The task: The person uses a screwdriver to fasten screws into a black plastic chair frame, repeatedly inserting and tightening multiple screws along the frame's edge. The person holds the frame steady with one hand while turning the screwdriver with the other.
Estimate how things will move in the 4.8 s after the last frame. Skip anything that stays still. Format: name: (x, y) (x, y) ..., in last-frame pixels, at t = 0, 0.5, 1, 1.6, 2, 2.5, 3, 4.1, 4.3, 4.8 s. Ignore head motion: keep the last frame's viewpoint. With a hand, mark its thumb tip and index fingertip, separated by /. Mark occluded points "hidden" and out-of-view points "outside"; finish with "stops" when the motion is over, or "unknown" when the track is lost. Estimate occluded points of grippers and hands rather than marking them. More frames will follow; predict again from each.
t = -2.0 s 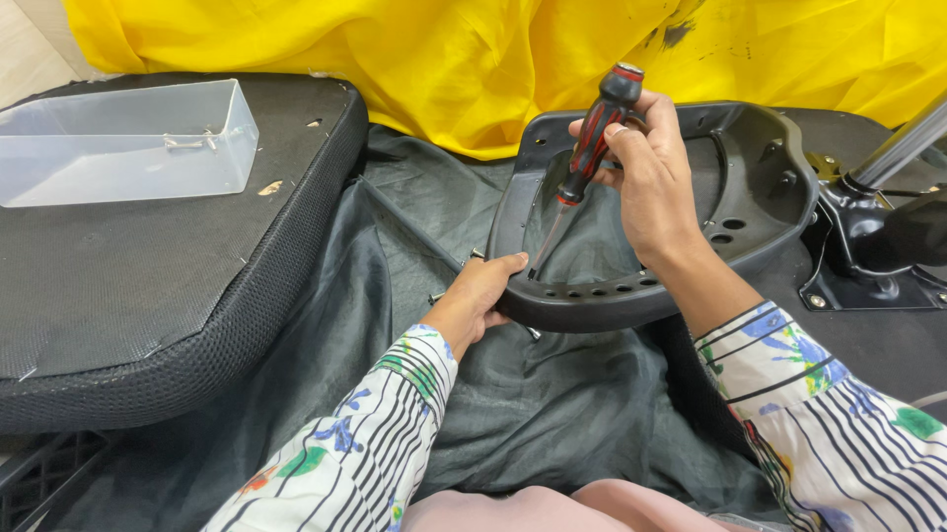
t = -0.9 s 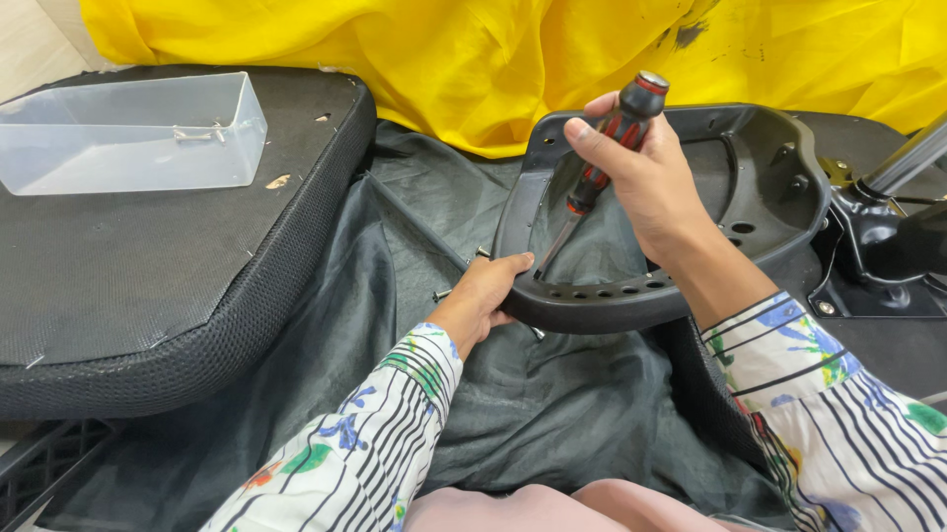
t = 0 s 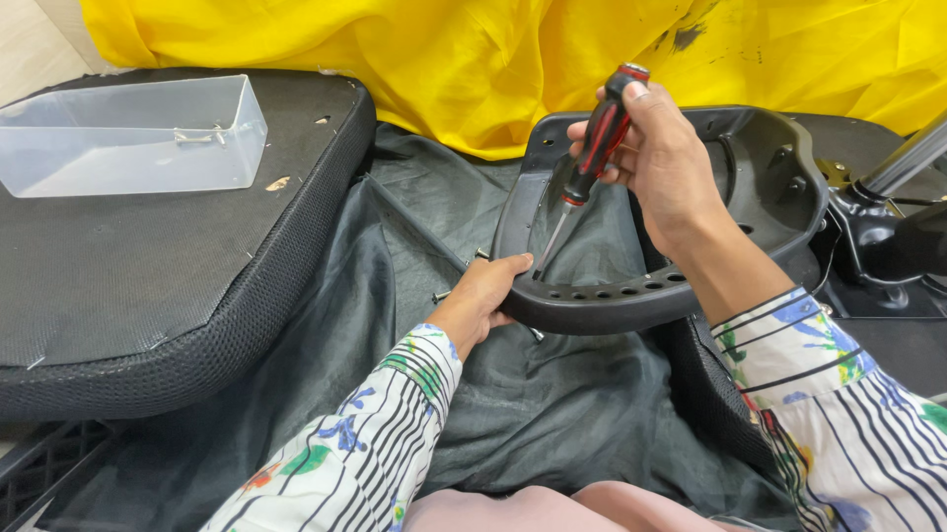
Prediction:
red and black screwdriver: (590, 160) (587, 167) (590, 168) (580, 168) (600, 186) (605, 182) (601, 183) (554, 140) (553, 159) (532, 154)
black plastic chair armrest frame: (658, 293) (657, 294) (656, 292) (655, 293) (655, 293) (655, 294) (647, 298) (625, 287) (623, 289) (616, 287)
left hand: (527, 256)/(526, 273) (524, 259)/(521, 273) (524, 260)/(523, 277) (524, 260)/(524, 276) (525, 259)/(525, 275) (525, 259)/(526, 274) (521, 256)/(520, 272) (505, 244)/(508, 260) (503, 247)/(505, 259) (464, 229)/(487, 248)
right hand: (639, 95)/(609, 102) (603, 113)/(588, 87) (601, 129)/(614, 101) (576, 135)/(573, 102) (593, 151)/(624, 143) (597, 138)/(643, 131) (599, 143)/(640, 112) (564, 105)/(555, 69) (545, 118)/(562, 97) (532, 121)/(528, 95)

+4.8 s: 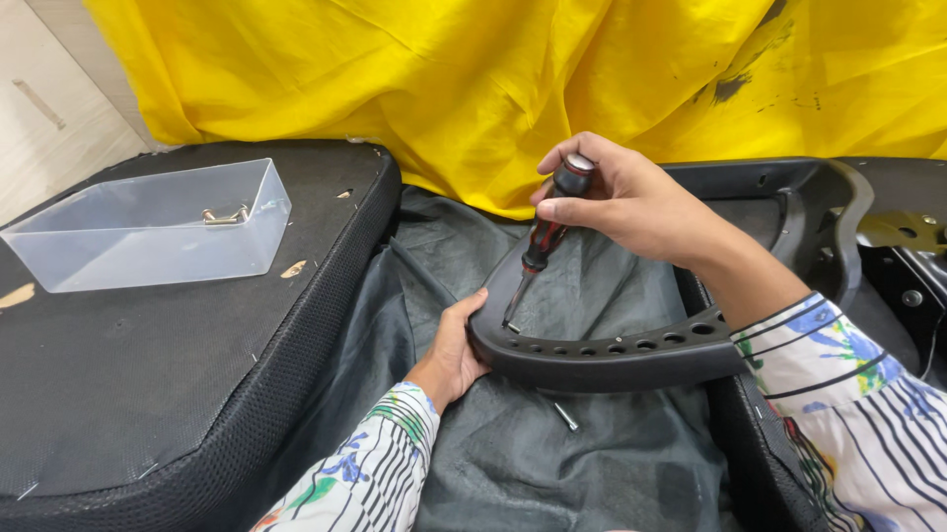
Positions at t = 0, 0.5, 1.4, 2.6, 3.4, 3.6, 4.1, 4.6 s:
red and black screwdriver: (545, 236) (544, 233) (576, 210) (582, 288) stops
right hand: (543, 205)/(540, 173) (538, 235)/(533, 212) (552, 215)/(580, 199) (502, 309)/(497, 324) (505, 308)/(502, 300) (503, 311)/(487, 305) (517, 315)/(491, 306) (510, 314)/(506, 308)

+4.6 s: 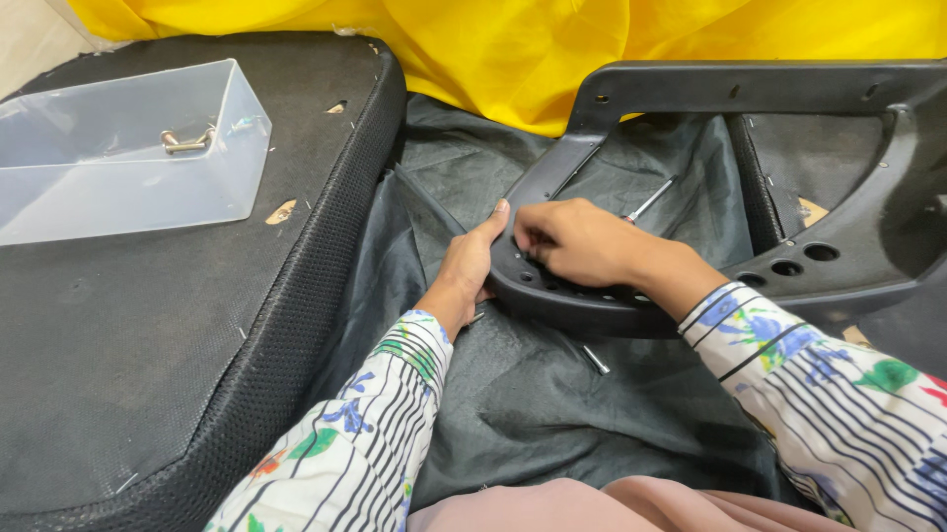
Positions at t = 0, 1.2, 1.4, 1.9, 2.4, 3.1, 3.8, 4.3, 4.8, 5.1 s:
red and black screwdriver: (627, 220) (590, 122) (584, 129) (583, 138) (580, 139) (580, 132) (581, 147) (593, 147) (582, 143) (579, 140)
black plastic chair armrest frame: (700, 293) (680, 300) (680, 301) (679, 300) (675, 302) stops
right hand: (539, 252)/(533, 244) (596, 109)/(598, 87) (583, 119)/(586, 96) (574, 125)/(619, 64) (578, 71)/(600, 14) (579, 89)/(591, 15) (580, 129)/(588, 69) (577, 93)/(642, 73) (589, 113)/(587, 41) (572, 74)/(560, 45)

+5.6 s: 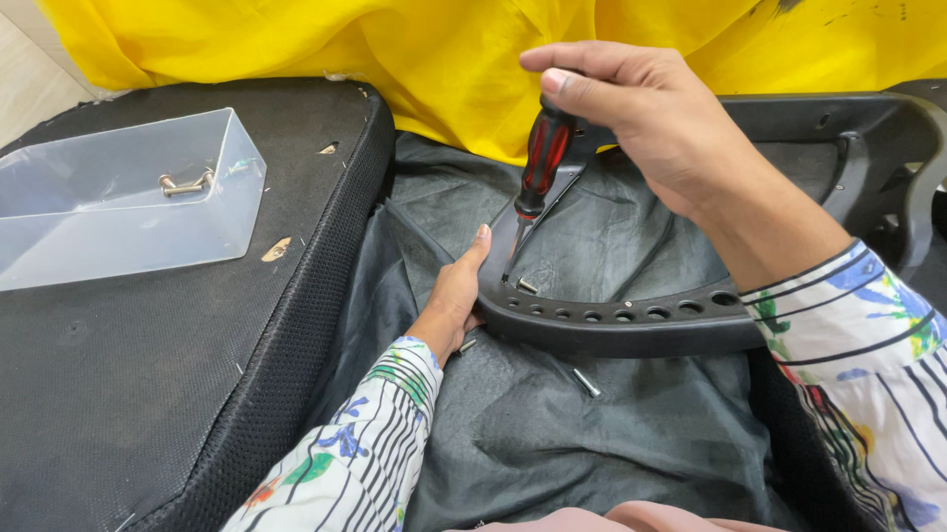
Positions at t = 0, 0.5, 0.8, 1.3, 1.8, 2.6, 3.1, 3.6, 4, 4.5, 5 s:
red and black screwdriver: (540, 167) (542, 162) (548, 164) (545, 162) (553, 161) (546, 159) (597, 107) (540, 257) (528, 265) (556, 248) (676, 242)
right hand: (554, 87)/(527, 66) (563, 78)/(542, 48) (567, 81)/(544, 64) (582, 76)/(563, 37) (587, 69)/(551, 50) (584, 74)/(542, 48) (622, 38)/(633, 8) (508, 291)/(512, 273) (511, 285)/(514, 279) (547, 268)/(544, 262) (560, 207)/(553, 199)

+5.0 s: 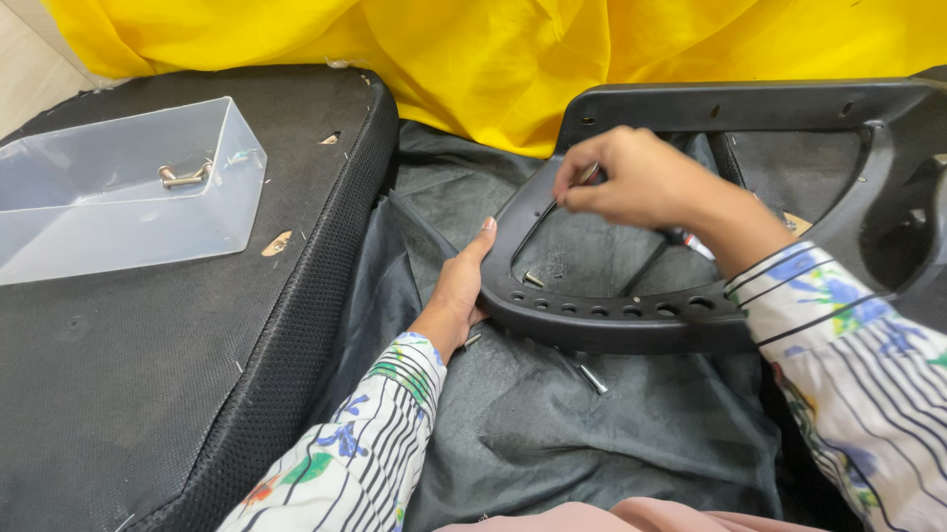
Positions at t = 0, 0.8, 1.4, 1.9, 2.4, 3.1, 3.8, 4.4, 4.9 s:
red and black screwdriver: (684, 236) (765, 251) (758, 295) (737, 167) (663, 138) (632, 151) (624, 148) (619, 158) (613, 162)
black plastic chair armrest frame: (669, 321) (645, 293) (639, 311) (655, 329) (652, 332) stops
left hand: (487, 220)/(506, 251) (445, 162)/(462, 173) (535, 225)/(533, 230) (530, 249)/(532, 257) (530, 251)/(533, 261) stops
right hand: (566, 200)/(559, 192) (636, 336)/(633, 293) (566, 321)/(609, 280) (671, 153)/(692, 103) (668, 91)/(693, 42) (638, 89)/(654, 53) (626, 90)/(645, 48) (618, 100)/(635, 60) (610, 105)/(628, 59)

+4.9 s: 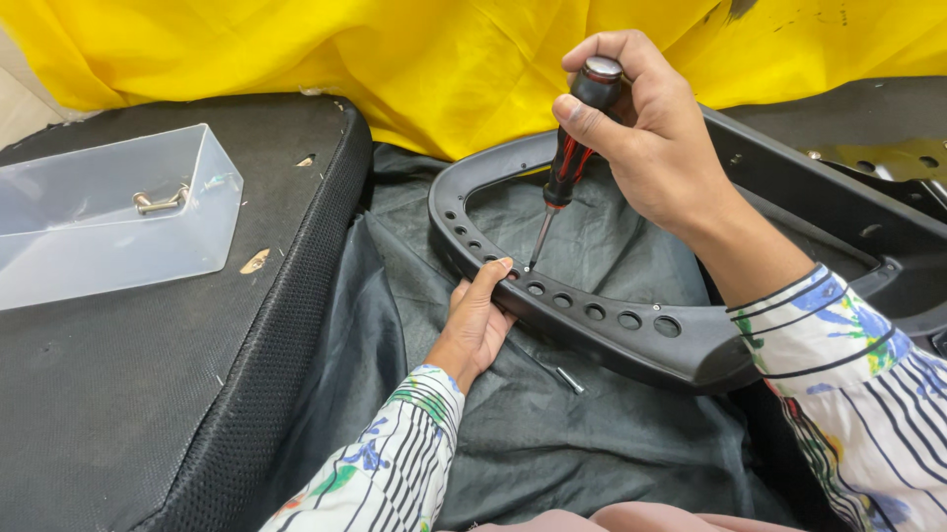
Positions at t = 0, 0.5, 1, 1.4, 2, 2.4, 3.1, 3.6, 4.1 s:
red and black screwdriver: (567, 163) (560, 162) (558, 163) (543, 164) (543, 159) (562, 159) stops
right hand: (559, 110)/(572, 68) (549, 112)/(561, 72) (547, 113)/(559, 74) (525, 117)/(569, 72) (563, 87)/(538, 55) (597, 81)/(557, 67) (576, 81)/(558, 58) (601, 60)/(572, 33) (588, 52)/(561, 59)

